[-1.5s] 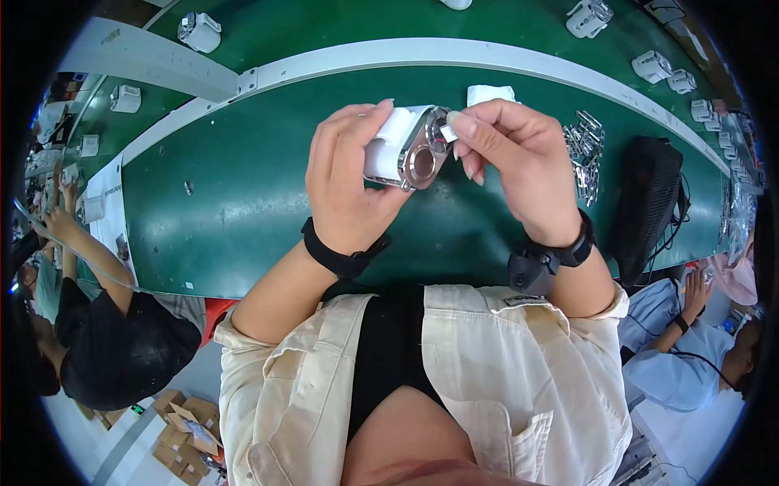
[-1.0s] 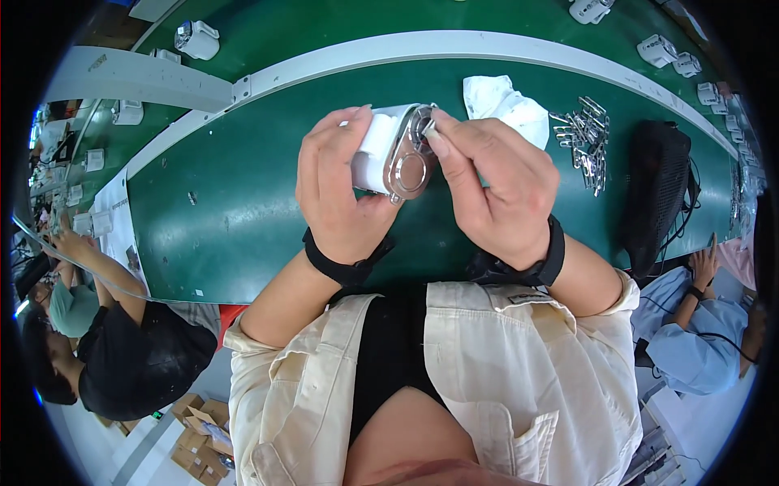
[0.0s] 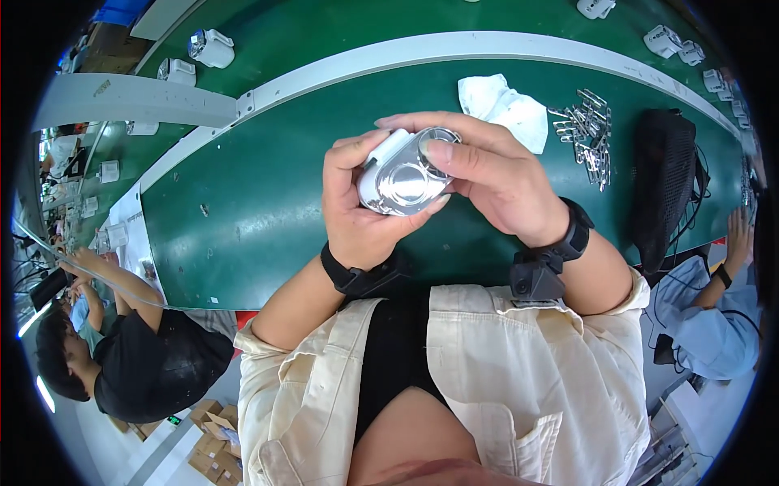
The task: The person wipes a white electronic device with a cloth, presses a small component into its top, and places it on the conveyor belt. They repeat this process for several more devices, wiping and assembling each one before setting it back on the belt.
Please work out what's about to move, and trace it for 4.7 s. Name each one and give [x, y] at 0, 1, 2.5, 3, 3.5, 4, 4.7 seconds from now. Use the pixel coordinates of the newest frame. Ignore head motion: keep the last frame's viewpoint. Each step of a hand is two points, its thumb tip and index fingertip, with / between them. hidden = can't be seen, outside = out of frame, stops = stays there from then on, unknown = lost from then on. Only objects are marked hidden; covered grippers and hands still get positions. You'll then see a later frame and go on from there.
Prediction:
white device with chrome top: [408, 171] outside outside stops
white device with chrome top: [211, 47] [211, 47] [421, 152] [415, 160] stops
left hand: [441, 205]/[384, 136] [385, 126]/[313, 98] [442, 181]/[395, 113] [425, 175]/[378, 119] [416, 164]/[370, 120] [418, 168]/[371, 121] [415, 160]/[374, 122]
right hand: [436, 134]/[386, 128] outside [469, 168]/[441, 117] [457, 153]/[460, 150] [453, 140]/[453, 134] [456, 142]/[452, 137] [451, 145]/[448, 142]

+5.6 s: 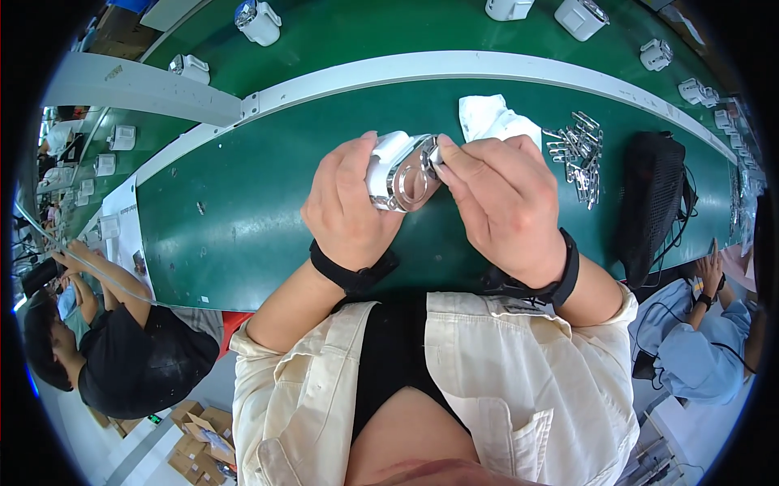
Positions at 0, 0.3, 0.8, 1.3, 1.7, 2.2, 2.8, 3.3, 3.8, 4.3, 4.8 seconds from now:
white device with chrome top: [403, 171] [408, 174] [404, 176] [406, 179] [413, 177] [420, 183] [421, 189] [415, 183] [419, 191] [418, 201] [423, 189]
left hand: [414, 171]/[370, 133] [404, 163]/[375, 133] [418, 170]/[373, 133] [418, 174]/[372, 136] [425, 196]/[389, 141] [430, 201]/[404, 143] [443, 216]/[410, 154] [434, 207]/[401, 148] [435, 212]/[403, 150] [436, 212]/[390, 154] [443, 209]/[397, 145]
right hand: [449, 175]/[443, 147] [455, 175]/[450, 151] [456, 176]/[450, 156] [455, 177]/[453, 156] [474, 179]/[464, 150] [493, 202]/[474, 164] [478, 204]/[465, 173] [469, 210]/[457, 166] [452, 179]/[419, 146] [453, 175]/[399, 145] [445, 180]/[410, 149]

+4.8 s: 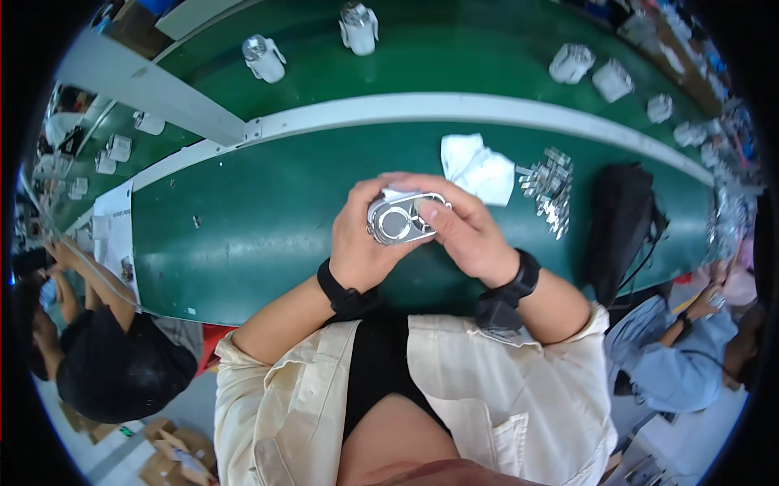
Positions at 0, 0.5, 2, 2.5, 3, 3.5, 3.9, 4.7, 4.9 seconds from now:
white device with chrome top: [405, 216] [480, 47] [541, 72] stops
white device with chrome top: [358, 28] [358, 28] [415, 216] [410, 216] [406, 217] [403, 222] [400, 222] [401, 233] [399, 236]
left hand: [422, 236]/[384, 176] [420, 208]/[361, 149] [420, 226]/[386, 156] [416, 212]/[380, 157] [418, 212]/[381, 160] [405, 210]/[372, 159] [413, 230]/[372, 160] [416, 228]/[384, 170] [414, 237]/[379, 172]
right hand: [425, 208]/[396, 180] [491, 18]/[483, 26] [424, 203]/[430, 191] [419, 193]/[428, 196] [418, 193]/[431, 196] [428, 215]/[423, 198] [426, 197]/[412, 161] [417, 203]/[378, 179] [422, 202]/[377, 179]

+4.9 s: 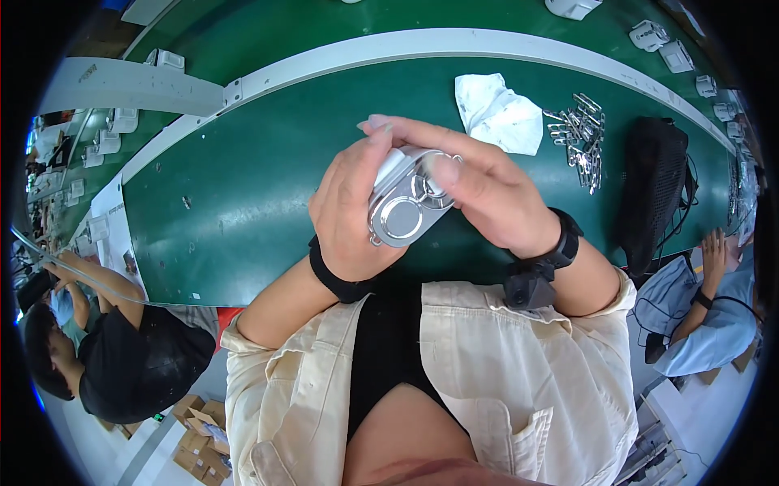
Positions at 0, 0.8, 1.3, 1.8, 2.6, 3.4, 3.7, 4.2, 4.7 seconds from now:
white device with chrome top: [411, 196] [391, 186] [399, 181] [398, 176] [398, 176] [340, 151] [328, 128] outside outside
white device with chrome top: hidden outside outside outside outside outside outside [414, 26] [410, 164]
white wiping cloth: [499, 113] [499, 113] [508, 123] [438, 163] [453, 172] [490, 97] [501, 93] stops
left hand: [430, 197]/[380, 122] [421, 191]/[360, 111] [423, 187]/[367, 106] [427, 187]/[383, 111] [430, 196]/[380, 115] [415, 159]/[325, 80] [398, 134]/[286, 77] [388, 126]/[270, 83] [426, 198]/[351, 78]
right hand: [440, 159]/[379, 131] [492, 112]/[480, 64] [497, 130]/[501, 113] [477, 188]/[438, 165] [484, 193]/[452, 171] [465, 97]/[468, 54] [364, 135]/[336, 81] outside [473, 172]/[399, 100]

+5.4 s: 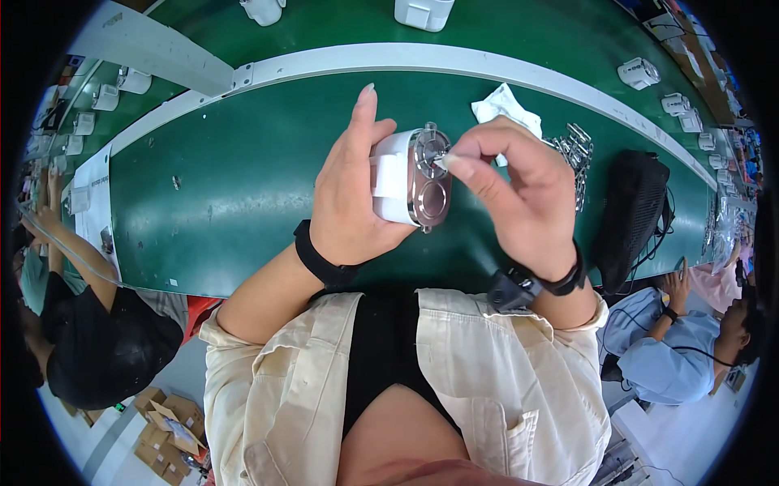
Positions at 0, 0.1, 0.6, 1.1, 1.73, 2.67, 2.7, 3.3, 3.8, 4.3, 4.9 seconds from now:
white device with chrome top: [411, 177] [416, 183] [415, 185] [427, 191] [427, 182] outside outside outside stops
white device with chrome top: [263, 10] [263, 10] [263, 10] [263, 10] [263, 10] [263, 10] [263, 10] outside [378, 166] [402, 176] [411, 184]
left hand: [436, 193]/[366, 88] [438, 194]/[368, 89] [437, 196]/[369, 93] [437, 198]/[385, 98] [424, 192]/[382, 97] [410, 148]/[315, 78] [409, 147]/[314, 77] [400, 131]/[294, 79] [428, 191]/[357, 75] [411, 165]/[352, 95] [432, 201]/[381, 92]
right hand: [451, 175]/[458, 153] [456, 167]/[454, 153] [449, 174]/[447, 149] [462, 188]/[461, 159] [441, 200]/[440, 155] outside outside outside [456, 185]/[428, 110] [444, 171]/[440, 156] [444, 167]/[439, 150]

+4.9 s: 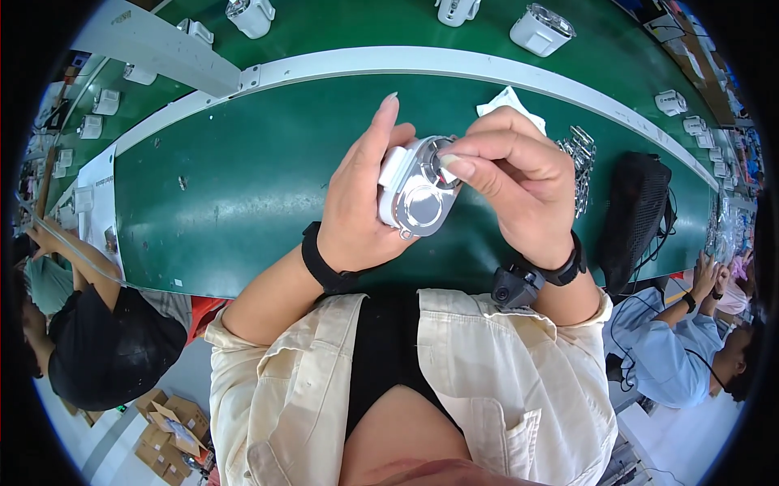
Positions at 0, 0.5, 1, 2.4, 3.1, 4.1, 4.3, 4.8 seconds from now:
white device with chrome top: [420, 186] [423, 190] [420, 186] [418, 192] [416, 203] [424, 181] [404, 114] outside
left hand: [438, 203]/[389, 95] [438, 209]/[400, 99] [436, 210]/[393, 96] [432, 199]/[401, 105] [440, 210]/[402, 108] [437, 190]/[403, 101] [425, 161]/[348, 75] [418, 147]/[330, 74]
right hand: [451, 170]/[446, 153] [455, 169]/[448, 151] [453, 175]/[435, 132] [447, 175]/[418, 141] [457, 178]/[411, 139] [448, 166]/[417, 134] [433, 77]/[399, 70] outside

